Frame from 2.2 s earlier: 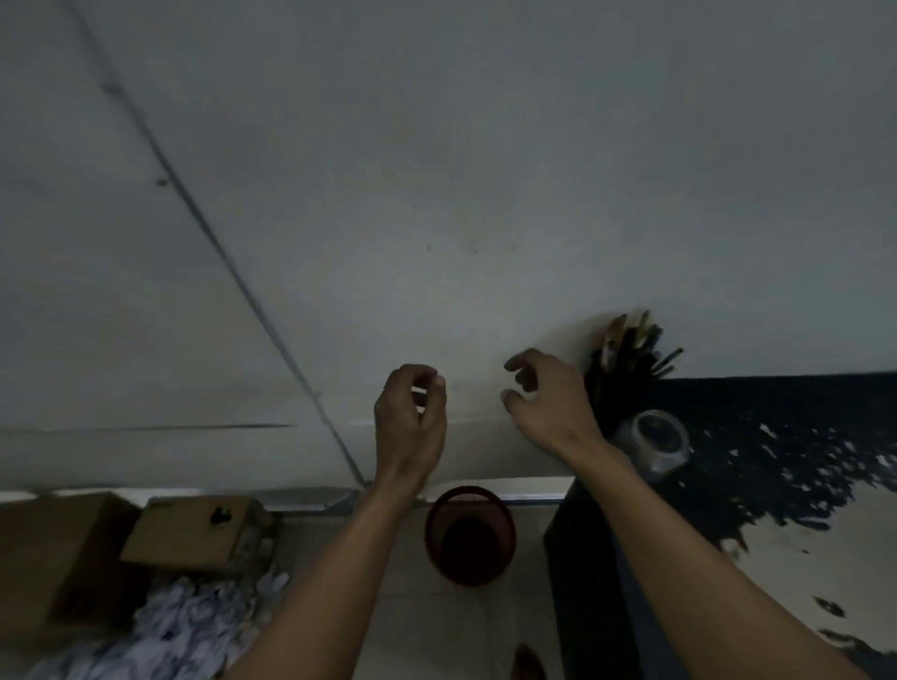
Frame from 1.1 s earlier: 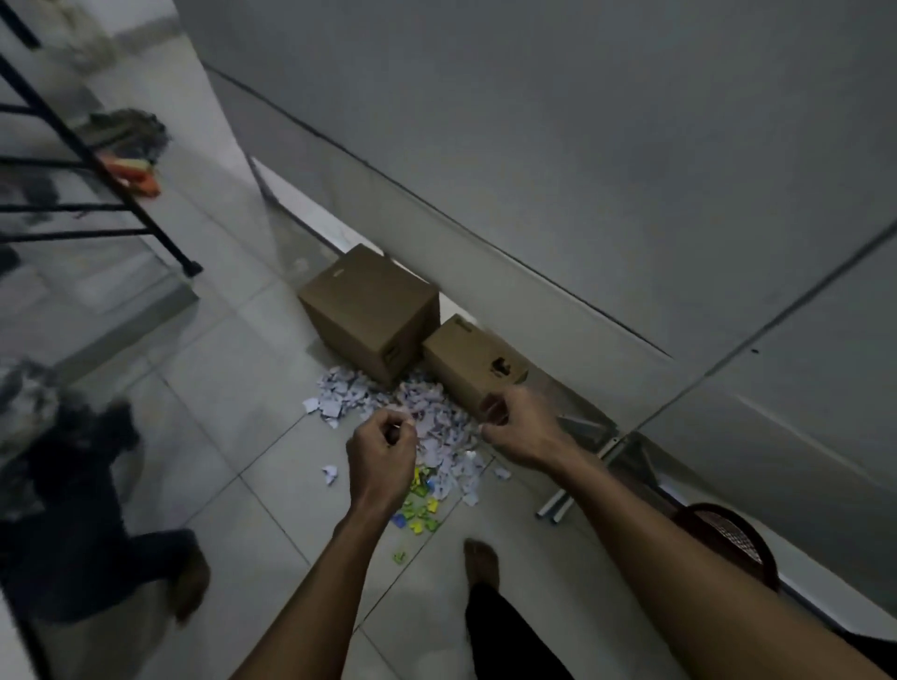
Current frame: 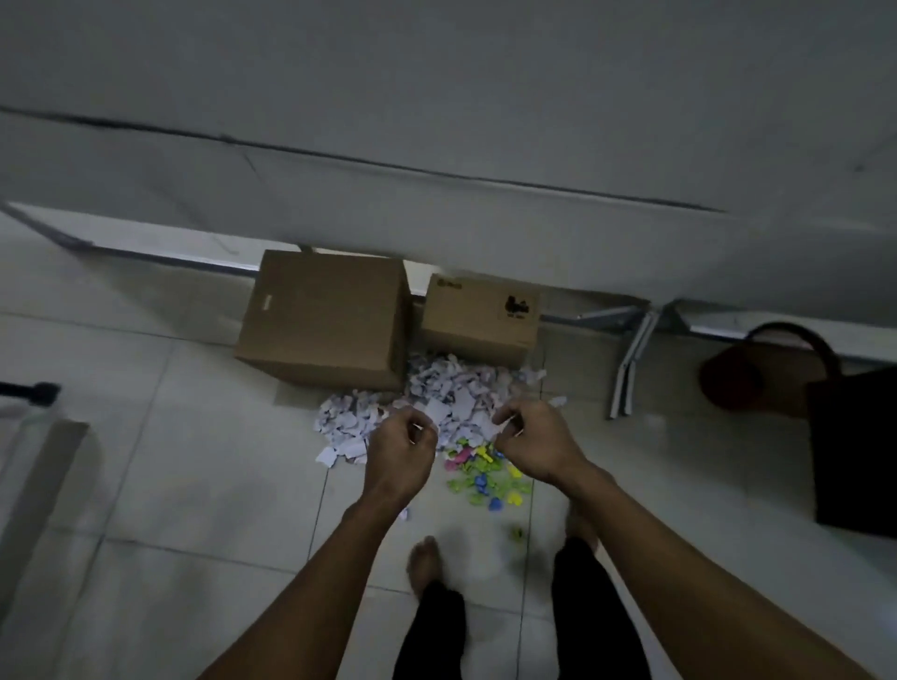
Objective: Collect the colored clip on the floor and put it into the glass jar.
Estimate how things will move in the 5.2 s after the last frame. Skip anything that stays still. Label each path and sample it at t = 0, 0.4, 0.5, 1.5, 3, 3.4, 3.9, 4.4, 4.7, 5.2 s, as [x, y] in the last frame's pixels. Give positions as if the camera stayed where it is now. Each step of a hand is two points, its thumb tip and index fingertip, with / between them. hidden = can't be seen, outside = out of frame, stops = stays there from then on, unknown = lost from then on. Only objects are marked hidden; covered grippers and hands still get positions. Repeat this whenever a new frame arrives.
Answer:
bunch of green, yellow and blue clips: [516, 533] [516, 533] [516, 533] [515, 529] [524, 500] [531, 491] [515, 474] [537, 485] [536, 478] [517, 484]
bunch of blue, yellow and green clips: [498, 491] [498, 491] [498, 491] [498, 491] [503, 475] [484, 465] [483, 462] [493, 445] [499, 435] [475, 444]
left hand: [428, 427]/[434, 430] [466, 509]/[472, 511] [476, 513]/[481, 516] [499, 486]/[500, 488] [507, 480]/[510, 486] [490, 470]/[493, 478] [488, 468]/[490, 473] [498, 459]/[499, 451] [504, 455]/[501, 454] [480, 460]/[484, 454]
right hand: [501, 438]/[494, 427] [524, 530]/[521, 520] [528, 535]/[526, 526] [508, 537]/[510, 520] [511, 503]/[518, 494] [523, 497]/[527, 487] [507, 476]/[518, 471] [527, 481]/[532, 483] [519, 490]/[522, 483] [500, 495]/[511, 486]

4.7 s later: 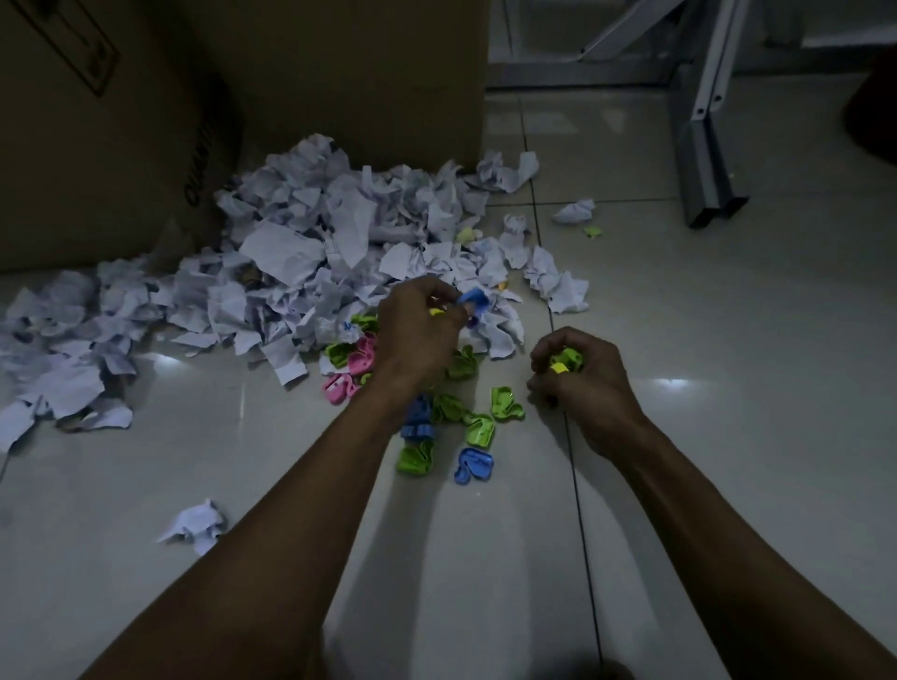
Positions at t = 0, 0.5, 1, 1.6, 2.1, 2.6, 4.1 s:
bunch of green, yellow and blue clips: [565, 362] [520, 395] [531, 406] [490, 427] [511, 436] [501, 467] [629, 254]
bunch of blue, yellow and green clips: [457, 304] [404, 338] [370, 355] [374, 382] [397, 421] [418, 429] [523, 215]
left hand: [469, 300]/[462, 300] [406, 326]/[415, 310] [384, 326]/[401, 330] [401, 344]/[405, 346] [424, 434]/[419, 425] [433, 423]/[433, 400] [533, 176]/[545, 198]
right hand: [530, 392]/[534, 365] [483, 418]/[506, 391] [502, 408]/[504, 391] [449, 446]/[483, 423] [481, 417]/[483, 417] [458, 433]/[459, 447] [634, 191]/[605, 228]

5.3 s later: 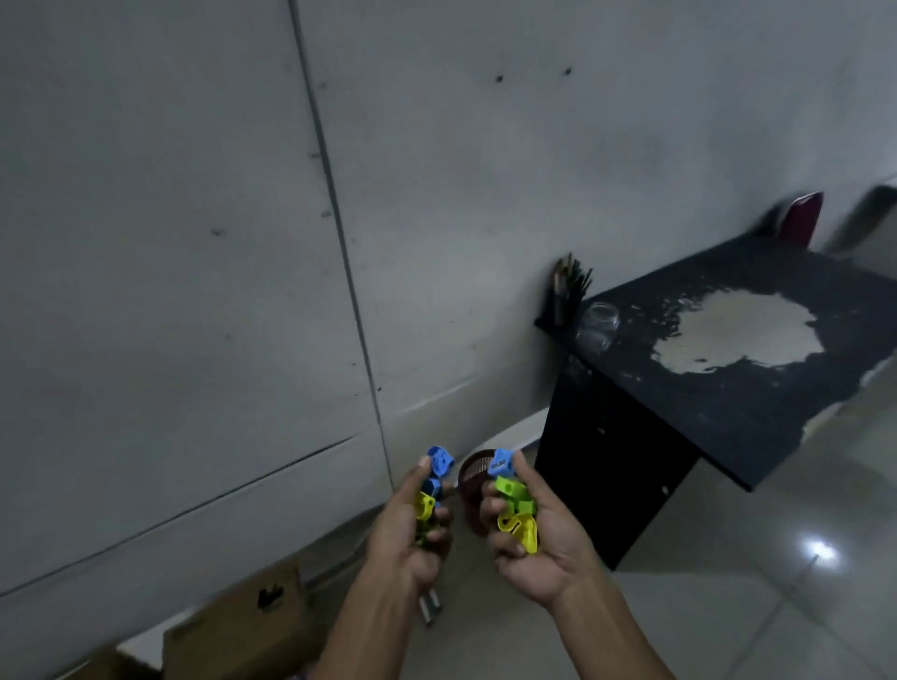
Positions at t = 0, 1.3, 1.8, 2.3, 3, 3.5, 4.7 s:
bunch of green, yellow and blue clips: [513, 501] [635, 299] [620, 297] [610, 292] [607, 304] [617, 298] [617, 298]
bunch of blue, yellow and green clips: [432, 487] [567, 283] [581, 275] [583, 279] [583, 276] [601, 280] [621, 299]
left hand: [436, 461]/[443, 478] [571, 279]/[571, 288] [581, 272]/[580, 281] [582, 277]/[580, 286] [578, 276]/[578, 284] [596, 280]/[596, 284] [629, 299]/[617, 297]
right hand: [505, 452]/[493, 477] [623, 280]/[623, 286] [610, 297]/[613, 291] [598, 286]/[605, 283] [599, 297]/[604, 294] [618, 281]/[613, 282] [636, 299]/[631, 304]

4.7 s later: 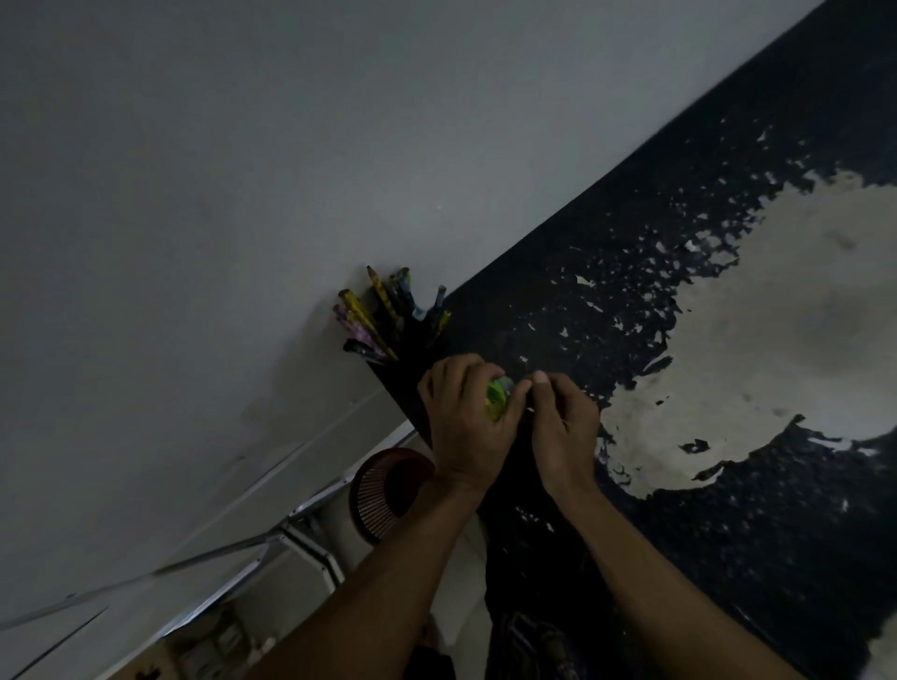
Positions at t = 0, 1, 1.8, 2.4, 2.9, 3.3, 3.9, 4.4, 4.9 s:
bunch of blue, yellow and green clips: [498, 394] [464, 479] hidden hidden hidden hidden hidden hidden hidden
left hand: [523, 379]/[495, 376] [239, 602]/[265, 588] outside outside outside outside outside outside outside
right hand: [541, 374]/[524, 399] [366, 519]/[367, 490] outside outside outside outside outside outside outside

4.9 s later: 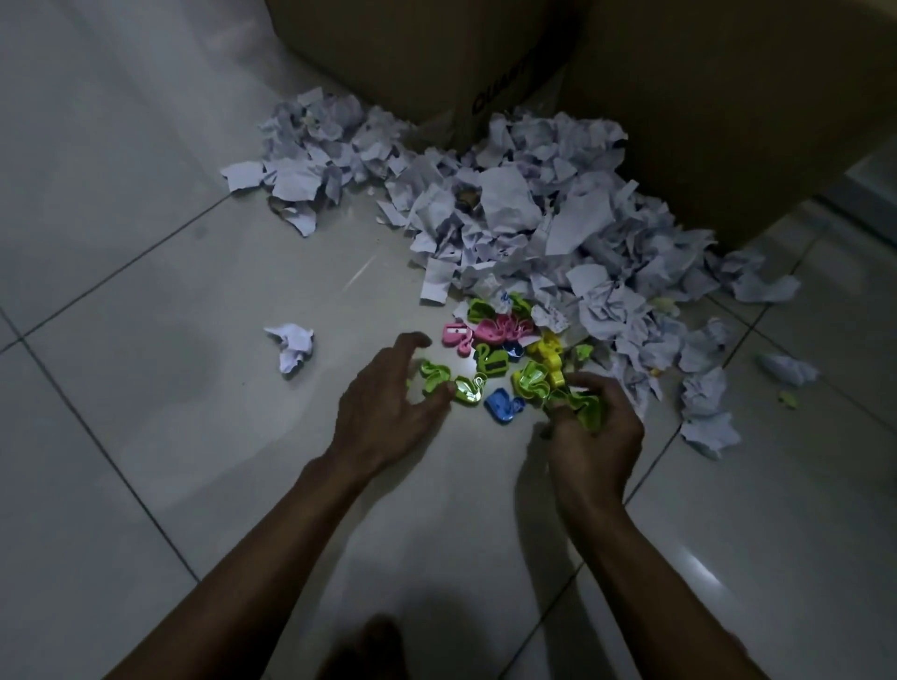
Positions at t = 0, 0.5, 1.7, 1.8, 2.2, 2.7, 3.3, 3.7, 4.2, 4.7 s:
bunch of green and pink clips: [433, 374] hidden [460, 387] [427, 376] [416, 376] [415, 380] [447, 344] [450, 356] [425, 364] [409, 361]
bunch of green, blue and pink clips: [579, 408] [508, 407] [614, 427] [620, 415] [556, 364] [495, 328] [610, 365] [586, 380] [516, 373] [476, 387]
left hand: [452, 381]/[431, 344] [437, 368]/[409, 380] [493, 386]/[454, 389] [472, 357]/[460, 383] [442, 333]/[429, 357] [435, 335]/[425, 354] [473, 344]/[436, 324] [467, 317]/[465, 345] [435, 322]/[444, 347] [393, 341]/[444, 324]
right hand: [557, 400]/[567, 370] [492, 409]/[509, 374] [584, 399]/[613, 380] [606, 375]/[618, 374] [530, 356]/[534, 343] [463, 331]/[504, 330] [625, 367]/[600, 331] [630, 339]/[588, 345] [485, 374]/[498, 354] [473, 374]/[495, 387]

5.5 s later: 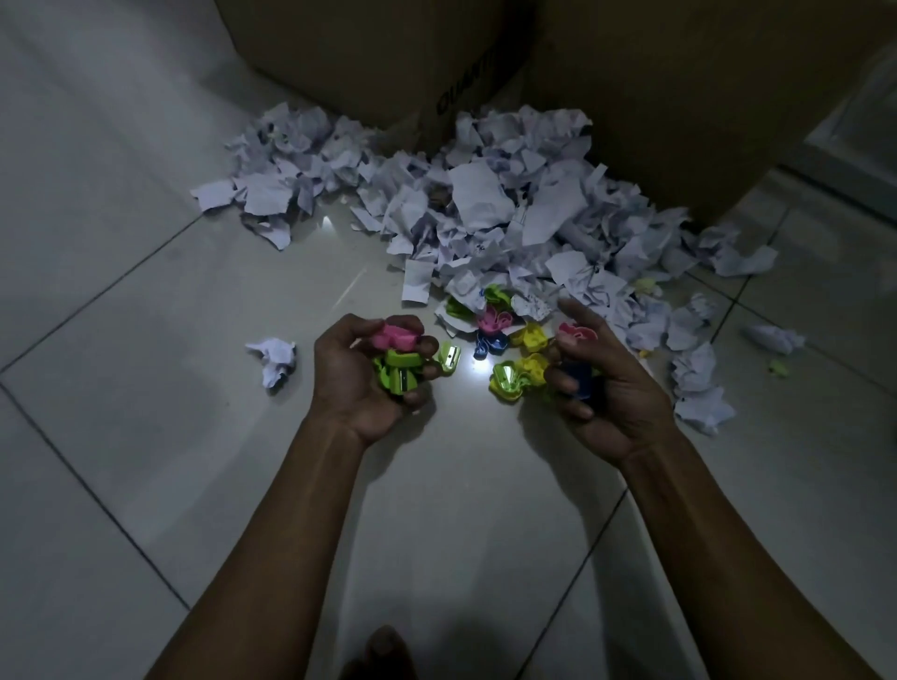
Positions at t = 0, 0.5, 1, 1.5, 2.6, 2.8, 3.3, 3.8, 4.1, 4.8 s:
bunch of green and pink clips: [398, 360] [416, 376] [454, 359] [425, 350] [406, 353] [408, 349] [475, 357] [439, 343] [472, 316] [435, 285]
bunch of green, blue and pink clips: [579, 362] [566, 352] [511, 368] [563, 340] [530, 274] [525, 264] [520, 275] [531, 263] [582, 277] [543, 310]
left hand: [392, 328]/[427, 332] [435, 363]/[434, 367] [460, 359]/[438, 345] [432, 315]/[460, 325] [411, 339]/[420, 352] [410, 338]/[426, 351] [485, 358]/[484, 355] [448, 343]/[439, 345] [487, 318]/[469, 316] [432, 291]/[440, 308]
right hand: [556, 344]/[556, 315] [513, 343]/[520, 351] [493, 383]/[501, 341] [580, 305]/[531, 304] [460, 286]/[462, 274] [469, 262]/[482, 276] [504, 290]/[494, 269] [490, 295]/[505, 280] [533, 282]/[550, 279] [518, 319]/[498, 312]

